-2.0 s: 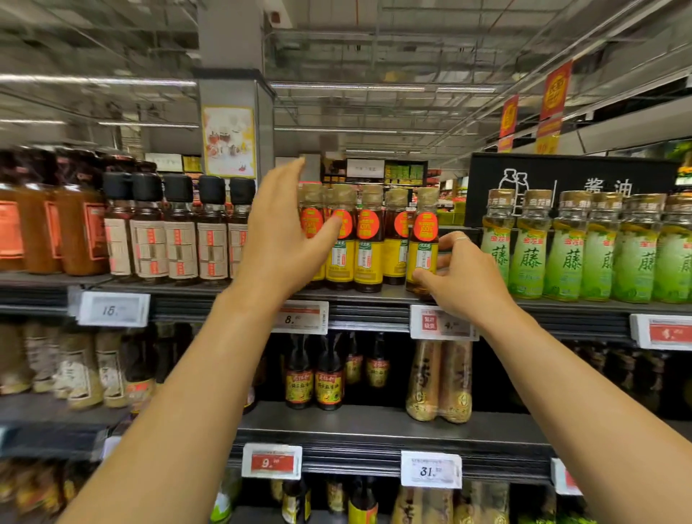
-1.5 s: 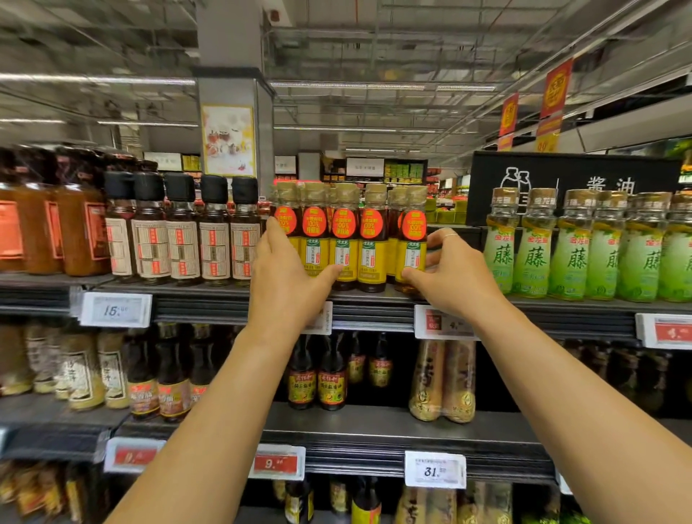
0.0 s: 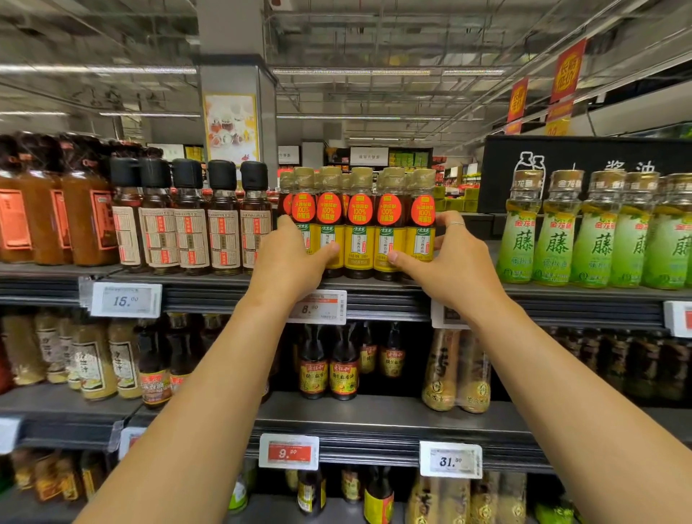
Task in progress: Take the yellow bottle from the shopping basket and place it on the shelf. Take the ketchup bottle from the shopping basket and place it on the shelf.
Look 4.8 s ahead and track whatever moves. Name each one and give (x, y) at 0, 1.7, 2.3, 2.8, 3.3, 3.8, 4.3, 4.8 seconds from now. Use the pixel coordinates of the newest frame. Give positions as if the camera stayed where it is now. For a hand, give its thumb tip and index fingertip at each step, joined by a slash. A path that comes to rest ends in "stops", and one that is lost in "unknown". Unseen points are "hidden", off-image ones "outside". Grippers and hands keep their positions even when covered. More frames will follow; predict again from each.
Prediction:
left hand: (335, 241)/(297, 225) outside outside outside outside outside outside outside
right hand: (390, 249)/(427, 218) outside outside outside outside outside outside outside

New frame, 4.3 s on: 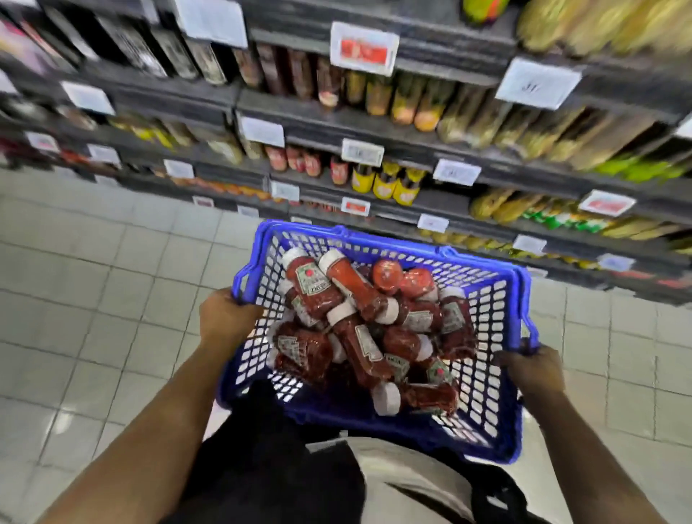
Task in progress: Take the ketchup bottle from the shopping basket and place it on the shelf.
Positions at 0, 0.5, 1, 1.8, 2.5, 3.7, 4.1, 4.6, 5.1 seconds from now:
blue shopping basket: (378, 337) (313, 331) (179, 294) (33, 212) outside (104, 240) (126, 236) stops
Heinz ketchup bottle with white cap: (305, 350) (305, 350) (305, 350) (305, 350) (305, 350) (305, 350) (305, 350) (305, 350) (78, 246)
left hand: (262, 310)/(250, 312) (177, 320)/(164, 317) (75, 271)/(65, 266) outside outside (40, 232)/(33, 232) (63, 234)/(56, 234) (56, 230)/(49, 227) (76, 238)/(79, 243)
right hand: (492, 359)/(505, 359) (442, 322)/(453, 319) (325, 323)/(336, 324) (190, 218)/(196, 218) (20, 193)/(34, 199) (164, 257)/(169, 252) (174, 253)/(179, 249) (162, 247)/(175, 246) (82, 263)/(105, 246)

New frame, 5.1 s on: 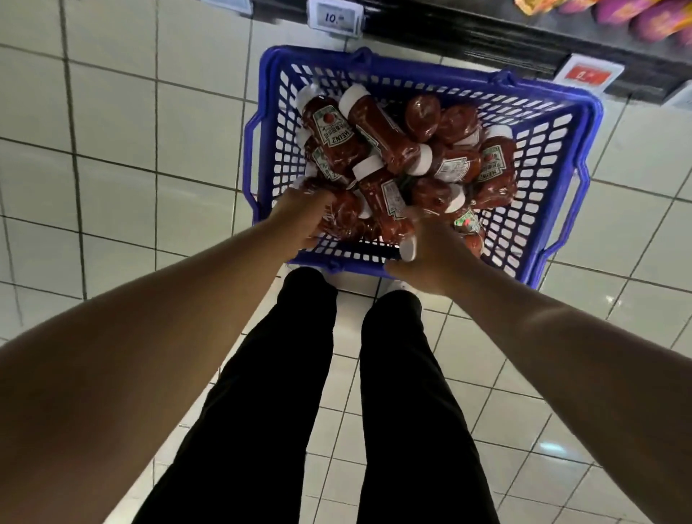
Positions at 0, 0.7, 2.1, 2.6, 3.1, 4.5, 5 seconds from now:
right hand: (387, 265)/(405, 210) (357, 218)/(387, 183) unknown

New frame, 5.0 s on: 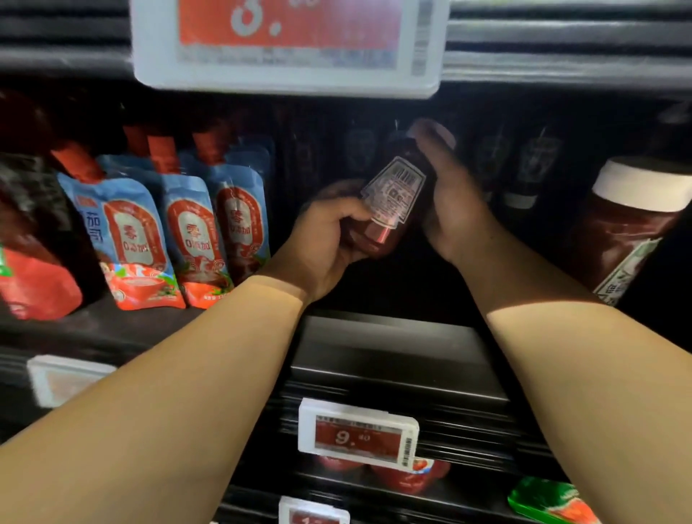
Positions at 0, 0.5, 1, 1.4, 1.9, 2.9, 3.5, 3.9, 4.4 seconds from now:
Heinz ketchup bottle with white cap: (396, 191) (366, 177) (367, 183) (371, 173) (367, 176) (353, 159) (351, 169) stops
Heinz ketchup bottle with white cap: (627, 238) (627, 238) (627, 238) (627, 238) (627, 238) (627, 238) (627, 238) (627, 238) (602, 253)
left hand: (369, 214)/(375, 190) (352, 145)/(324, 135) (361, 154)/(343, 137) (367, 168)/(364, 159) (358, 187)/(364, 174) (372, 190)/(351, 174) (368, 209)/(353, 198) (420, 246)/(434, 231) outside/(650, 154)
right hand: (414, 132)/(403, 134) (373, 180)/(376, 180) (367, 182)/(370, 178) (349, 218)/(364, 171) (377, 207)/(380, 177) (389, 248)/(403, 214) (397, 249)/(403, 223) (449, 328)/(449, 305) (564, 317)/(642, 284)

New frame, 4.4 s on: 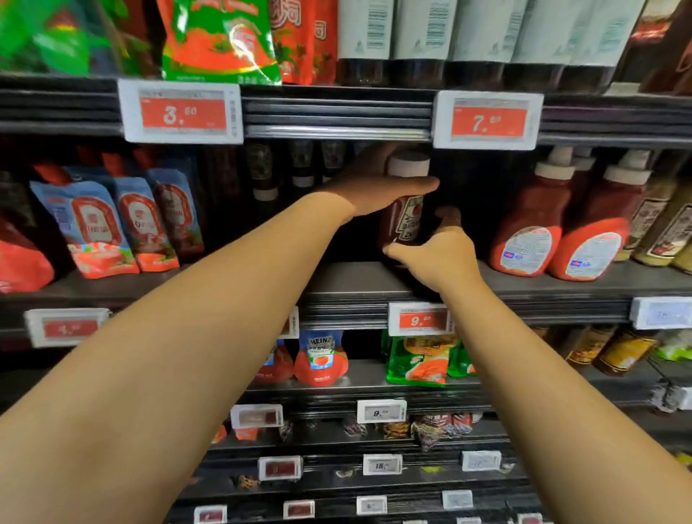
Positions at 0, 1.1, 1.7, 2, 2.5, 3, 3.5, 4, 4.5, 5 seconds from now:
Heinz ketchup bottle with white cap: (403, 207) (326, 205) (309, 196) (312, 189) (316, 172) (314, 163) (304, 161) stops
left hand: (435, 184)/(416, 149) (335, 248)/(326, 207) (324, 224)/(301, 199) (324, 224)/(305, 191) (281, 190)/(253, 179) (275, 178)/(245, 164) (282, 185)/(260, 171) (279, 185)/(259, 176) (282, 211)/(280, 204) (272, 245)/(269, 233)
right hand: (385, 246)/(431, 224) (337, 198)/(357, 158) (318, 190)/(327, 157) (301, 198)/(321, 166) (308, 187)/(330, 163) (304, 191)/(330, 169) (296, 189)/(314, 172) (334, 179)/(353, 178) (368, 232)/(384, 220) (419, 288)/(420, 275)

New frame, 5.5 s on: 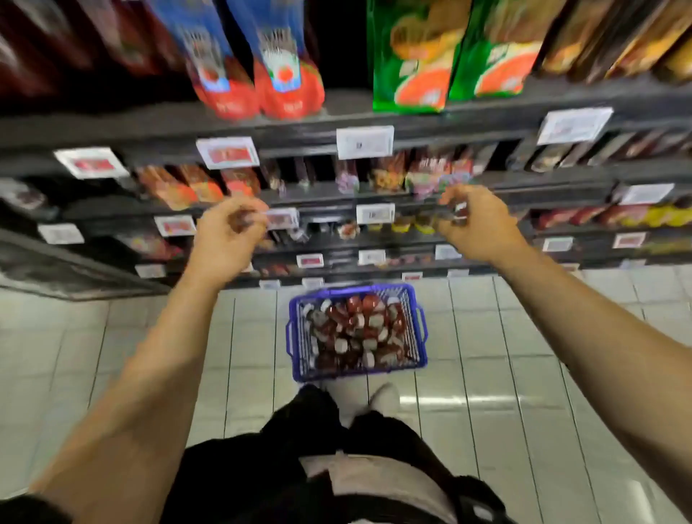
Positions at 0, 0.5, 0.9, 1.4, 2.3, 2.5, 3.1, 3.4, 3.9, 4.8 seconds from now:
Heinz ketchup bottle with white cap: (318, 318) (318, 318) (317, 315) (326, 321) (276, 25) outside outside outside outside outside
Heinz ketchup bottle with white cap: (337, 313) (337, 313) (335, 310) (348, 317) (465, 104) outside outside outside outside outside
left hand: (261, 226)/(267, 216) (322, 329)/(317, 328) (330, 316)/(319, 324) (329, 325)/(331, 328) (304, 13)/(311, 4) outside outside outside outside outside
right hand: (438, 226)/(446, 214) (385, 343)/(388, 342) (339, 333)/(341, 308) (350, 327)/(355, 314) (513, 117)/(484, 72) outside outside outside outside outside

